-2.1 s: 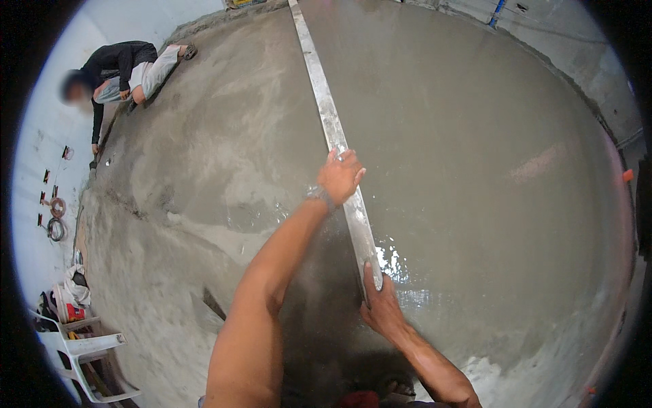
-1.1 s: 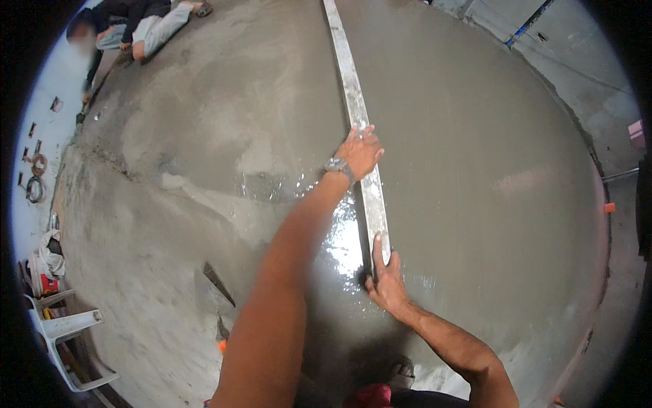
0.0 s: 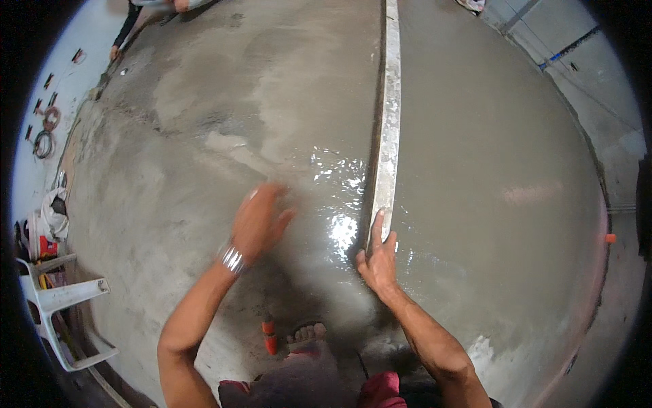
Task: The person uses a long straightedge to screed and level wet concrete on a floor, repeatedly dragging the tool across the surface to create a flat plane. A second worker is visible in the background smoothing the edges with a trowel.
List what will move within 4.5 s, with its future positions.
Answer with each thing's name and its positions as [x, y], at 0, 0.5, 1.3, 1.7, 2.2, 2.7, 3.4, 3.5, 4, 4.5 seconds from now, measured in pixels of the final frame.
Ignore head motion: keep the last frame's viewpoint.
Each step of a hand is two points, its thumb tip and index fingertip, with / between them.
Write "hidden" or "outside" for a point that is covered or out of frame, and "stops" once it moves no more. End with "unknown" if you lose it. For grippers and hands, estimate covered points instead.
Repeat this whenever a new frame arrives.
long aluminum straightedge: [389, 114] [397, 89] [419, 107] [479, 143] [485, 148] [478, 144] [468, 123] [469, 123] [458, 112] [489, 153]
trowel with orange handle: [266, 306] [279, 302] [293, 298] [397, 330] [346, 271] [371, 340] [254, 190] [304, 243] [295, 249] [363, 255]
left hand: [290, 213]/[282, 188] [299, 334]/[276, 324] [294, 329]/[275, 317] [370, 344]/[362, 326] [314, 261]/[306, 259] [343, 329]/[339, 322] [216, 190]/[211, 199] [265, 235]/[266, 230] [256, 245]/[257, 243] [299, 250]/[296, 240]
right hand: [366, 254]/[385, 213] [355, 250]/[379, 210] [403, 233]/[426, 187] [480, 235]/[493, 195] [484, 236]/[497, 197] [478, 234]/[490, 195] [478, 239]/[492, 196] [480, 243]/[493, 198] [467, 244]/[486, 198] [475, 240]/[493, 199]

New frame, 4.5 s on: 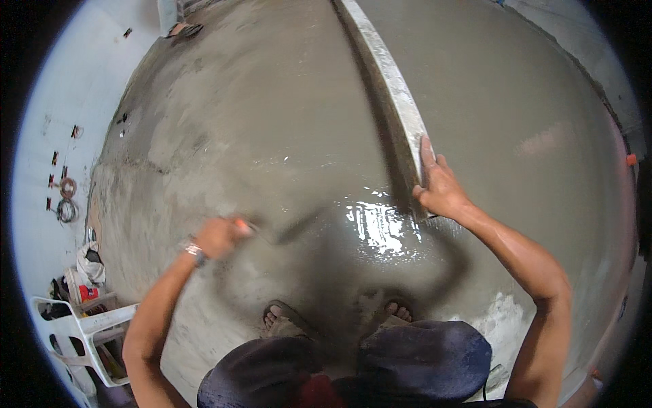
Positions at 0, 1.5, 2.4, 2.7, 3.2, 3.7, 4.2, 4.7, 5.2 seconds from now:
long aluminum straightedge: [395, 92] [318, 51] [331, 26] [336, 29] [333, 43] [321, 53] [319, 63] [313, 58] [308, 45]
trowel with orange handle: [285, 232] [176, 180] [169, 191] [167, 196] [166, 202] [185, 213] stops
left hand: [242, 238]/[244, 231] [166, 178]/[166, 176] [159, 212]/[157, 207] [163, 222]/[161, 215] [167, 231]/[165, 226] [183, 242]/[176, 239] stops
right hand: [417, 193]/[429, 140] [352, 197]/[360, 135] [389, 169]/[417, 121] [396, 206]/[420, 154] [366, 213]/[389, 173] [339, 211]/[353, 171] [323, 195]/[342, 151] [317, 189]/[331, 146] [314, 185]/[327, 145]

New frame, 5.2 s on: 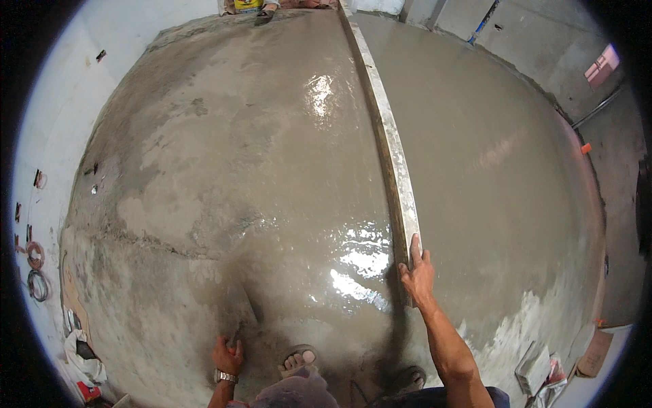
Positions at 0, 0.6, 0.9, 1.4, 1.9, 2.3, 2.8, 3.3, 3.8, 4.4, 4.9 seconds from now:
long aluminum straightedge: [389, 138] [385, 136] [382, 137] [375, 136] [369, 142] [368, 137] [372, 129] [372, 136] [370, 141] [371, 143] [368, 147]
trowel with orange handle: [239, 310] [242, 314] [243, 314] [245, 315] [245, 314] [244, 316] [242, 360] hidden hidden hidden hidden
left hand: [239, 343]/[226, 338] [243, 345]/[231, 341] [244, 344]/[232, 340] [245, 346]/[233, 342] [247, 346]/[234, 342] [250, 346]/[235, 341] [372, 246]/[368, 227] [400, 211]/[387, 209] stops
right hand: [404, 267]/[419, 236] [393, 254]/[408, 220] [392, 265]/[405, 232] [381, 254]/[394, 221] [372, 260]/[383, 227] [371, 257]/[381, 224] [372, 287]/[396, 264] [371, 291]/[393, 264] [369, 293]/[391, 264] stops

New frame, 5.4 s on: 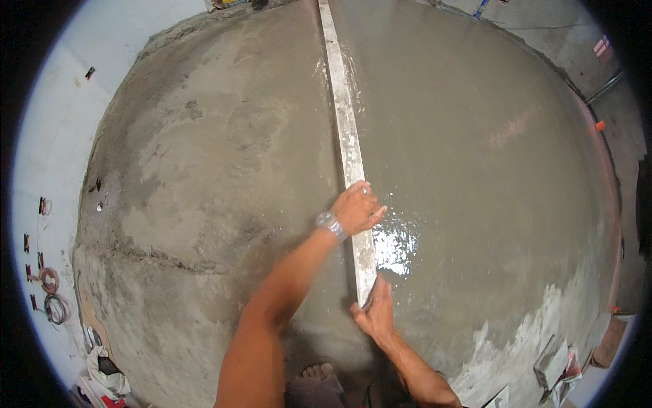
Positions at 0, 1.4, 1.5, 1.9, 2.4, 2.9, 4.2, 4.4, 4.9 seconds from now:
long aluminum straightedge: [348, 135] [349, 134] [349, 133] [344, 131] [332, 139] [323, 130] [356, 117] [358, 117] [360, 111]
left hand: [385, 209]/[374, 210] [384, 207]/[375, 209] [383, 201]/[374, 204] [380, 202]/[371, 205] [376, 205]/[364, 208] [379, 208]/[367, 205] [381, 181]/[350, 150] [383, 181]/[351, 150] [386, 179]/[352, 142]
right hand: [358, 305]/[380, 272] [359, 304]/[381, 272] [359, 301]/[380, 268] [356, 300]/[377, 268] [365, 303]/[383, 270] [375, 305]/[390, 269] [361, 310]/[390, 277] [357, 311]/[388, 278] [368, 309]/[394, 280]

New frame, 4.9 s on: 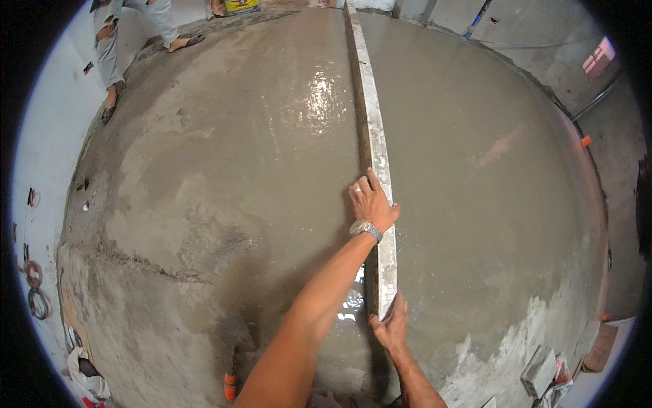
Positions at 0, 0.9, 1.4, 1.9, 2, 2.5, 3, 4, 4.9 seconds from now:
left hand: [392, 205]/[366, 171] [406, 201]/[393, 164] [404, 200]/[393, 165] [399, 203]/[388, 167] [400, 209]/[388, 173] [396, 206]/[385, 169] stops
right hand: [375, 318]/[397, 292] [390, 313]/[414, 286] [390, 311]/[414, 283] [384, 314]/[407, 287] [385, 320]/[407, 293] [382, 318]/[405, 289] stops

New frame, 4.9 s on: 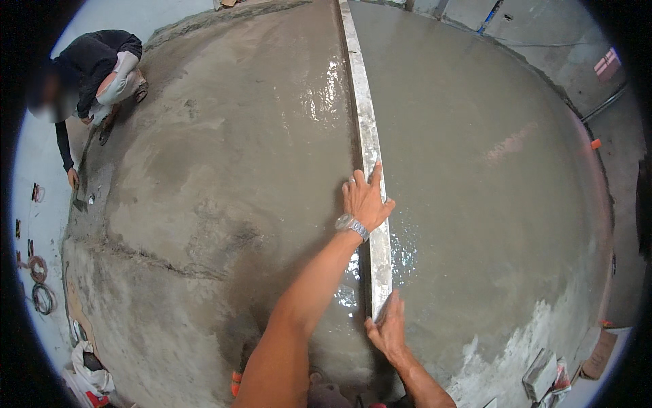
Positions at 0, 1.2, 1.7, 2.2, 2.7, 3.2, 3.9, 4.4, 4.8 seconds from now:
long aluminum straightedge: [369, 141] [366, 141] [367, 142] [368, 140] [366, 140] [372, 148] [395, 159] [403, 198] [405, 200]
trowel with orange handle: [241, 349] [241, 349] [241, 349] [241, 349] [241, 349] [241, 349] [241, 349] [241, 349] [255, 338]
left hand: [387, 203]/[374, 164] [384, 199]/[372, 161] [383, 201]/[371, 164] [382, 200]/[372, 162] [382, 198]/[370, 161] [393, 197]/[363, 160] [416, 214]/[385, 179] [295, 280]/[285, 251] [261, 374]/[244, 365]
right hand: [370, 319]/[395, 290] [369, 317]/[395, 286] [369, 318]/[394, 287] [372, 318]/[396, 287] [370, 315]/[395, 283] [388, 321]/[413, 286] [404, 322]/[427, 293] [414, 316]/[434, 281] [414, 315]/[434, 280]

